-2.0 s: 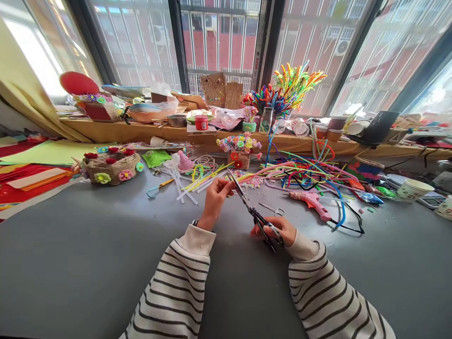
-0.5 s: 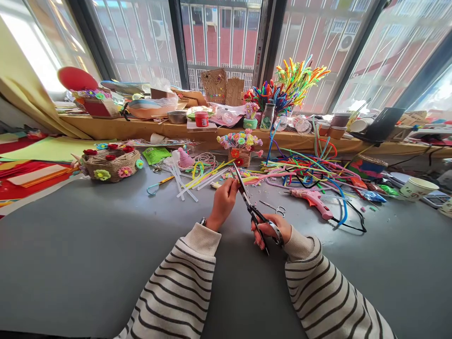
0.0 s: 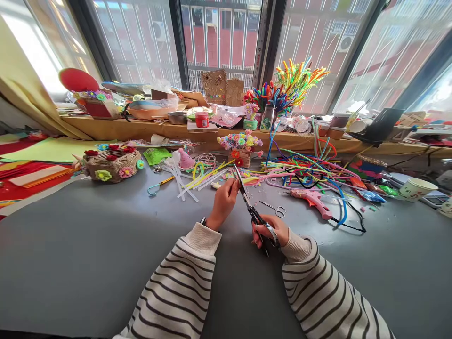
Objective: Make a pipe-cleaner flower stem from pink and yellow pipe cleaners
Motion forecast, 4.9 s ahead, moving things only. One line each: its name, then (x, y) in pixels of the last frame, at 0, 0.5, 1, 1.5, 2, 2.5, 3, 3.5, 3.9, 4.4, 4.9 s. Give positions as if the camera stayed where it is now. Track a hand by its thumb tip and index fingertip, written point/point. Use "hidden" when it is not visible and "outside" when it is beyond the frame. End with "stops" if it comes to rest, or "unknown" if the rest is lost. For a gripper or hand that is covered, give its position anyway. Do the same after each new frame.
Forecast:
black-handled scissors: (254, 213) (254, 213) (256, 212) (255, 211) (264, 204) (280, 197) (269, 203) (239, 210) (239, 215) stops
pink and yellow pipe cleaner bundle: (252, 181) (253, 182) (254, 184) (251, 204) (251, 204) (250, 205) (217, 165) (238, 172) (244, 179) (241, 197) (251, 200)
left hand: (239, 184)/(239, 191) (239, 185)/(240, 192) (240, 186)/(241, 193) (221, 180)/(223, 187) (215, 180)/(211, 177) (242, 202)/(241, 203) (211, 176)/(209, 171) (224, 184)/(228, 178) (231, 187)/(234, 179) (238, 190)/(241, 179) (250, 189)/(255, 190)
right hand: (256, 226)/(256, 231) (254, 228)/(258, 232) (254, 224)/(258, 229) (254, 222)/(255, 227) (261, 211)/(258, 214) (276, 203)/(272, 206) (264, 212)/(265, 214) (238, 223)/(242, 216) (250, 197)/(249, 200) (249, 200)/(248, 200) (251, 195)/(250, 199)

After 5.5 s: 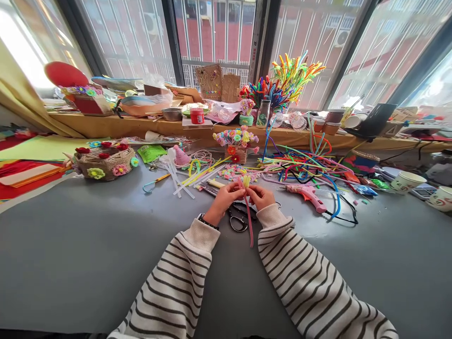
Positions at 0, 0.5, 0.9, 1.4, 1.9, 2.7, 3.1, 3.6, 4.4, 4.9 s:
pink and yellow pipe cleaner bundle: (248, 202) (248, 195) (248, 198) (244, 202) (248, 203) (246, 204) (247, 202) (248, 203) (246, 202) (240, 197)
left hand: (247, 192)/(247, 187) (245, 187)/(247, 185) (245, 188)/(247, 185) (246, 189)/(245, 188) (245, 191)/(245, 188) (247, 192)/(247, 186) (248, 190)/(246, 187) (249, 192)/(246, 191) (249, 191)/(250, 192) (239, 182)/(239, 184)

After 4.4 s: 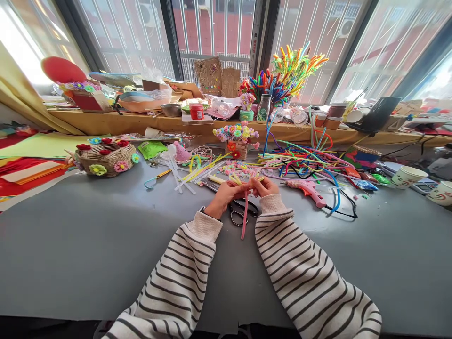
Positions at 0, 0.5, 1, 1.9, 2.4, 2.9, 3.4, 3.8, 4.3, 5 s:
pink and yellow pipe cleaner bundle: (246, 197) (240, 192) (244, 199) (238, 193) (244, 195) (243, 194) (248, 197) (252, 195) stops
left hand: (250, 186)/(250, 187) (240, 177)/(240, 179) (250, 189)/(250, 189) (242, 178)/(241, 180) (239, 176)/(240, 179) (236, 175)/(237, 177) (244, 180)/(245, 180) (250, 186)/(247, 183) (243, 179)/(242, 182) (247, 183)/(246, 181)
right hand: (252, 179)/(254, 185) (245, 184)/(249, 191) (253, 182)/(256, 185) (245, 186)/(245, 185) (248, 183)/(247, 186) (246, 186)/(244, 184) (246, 184)/(245, 189) (253, 181)/(255, 185) (247, 185)/(249, 190) (251, 182)/(252, 189)

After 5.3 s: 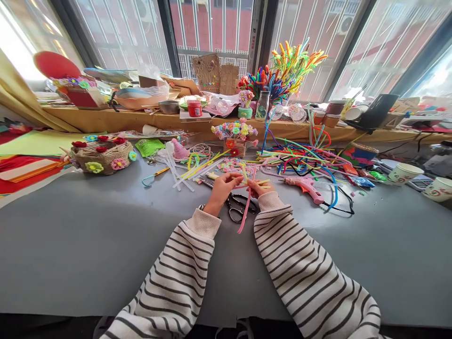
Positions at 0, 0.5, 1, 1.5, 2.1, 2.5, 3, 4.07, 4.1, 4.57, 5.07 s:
right hand: (248, 180)/(250, 186) (243, 185)/(247, 190) (256, 176)/(256, 178) (253, 178)/(255, 180) (252, 178)/(253, 179) (255, 177)/(256, 178) (250, 179)/(253, 177) (249, 185)/(244, 184) (249, 185)/(243, 184) (249, 181)/(249, 184) (251, 182)/(249, 181)

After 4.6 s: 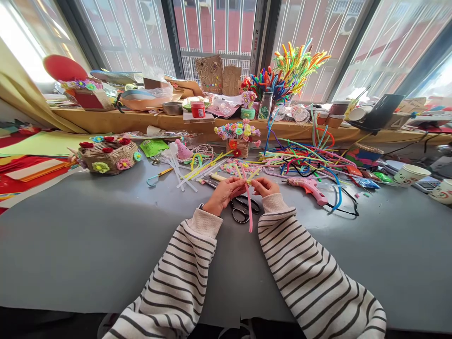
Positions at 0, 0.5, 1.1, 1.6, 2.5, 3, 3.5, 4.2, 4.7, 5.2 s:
left hand: (246, 182)/(244, 182) (245, 180)/(242, 180) (247, 182)/(243, 182) (254, 187)/(252, 187) (248, 180)/(245, 182) (247, 180)/(245, 184) (249, 183)/(247, 185) (249, 182)/(247, 184) (246, 180)/(247, 180) (248, 182)/(250, 184)
right hand: (252, 182)/(252, 184) (254, 182)/(252, 181) (253, 183)/(250, 184) (258, 181)/(260, 192) (254, 182)/(252, 181) (253, 183)/(250, 182) (251, 183)/(255, 188) (252, 179)/(252, 187) stops

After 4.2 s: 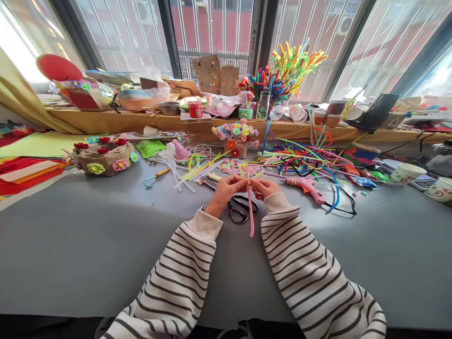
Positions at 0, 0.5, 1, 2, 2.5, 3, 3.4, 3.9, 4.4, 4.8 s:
pink and yellow pipe cleaner bundle: (249, 194) (247, 194) (242, 192) (245, 194) (237, 188) (242, 191) (241, 188) (248, 194) (241, 190) (244, 191)
left hand: (248, 182)/(245, 184) (244, 180)/(245, 180) (246, 182)/(248, 184) (252, 187)/(252, 190) (242, 177)/(241, 178) (247, 180)/(247, 181) (244, 178)/(244, 179) (253, 187)/(252, 191) (242, 178)/(244, 179) (247, 180)/(248, 183)
right hand: (250, 179)/(251, 187) (252, 179)/(251, 186) (249, 183)/(249, 185) (255, 178)/(253, 180) (252, 180)/(257, 181) (248, 181)/(248, 187) (248, 180)/(247, 183) (257, 178)/(256, 180) (257, 178)/(256, 177) (258, 176)/(259, 176)

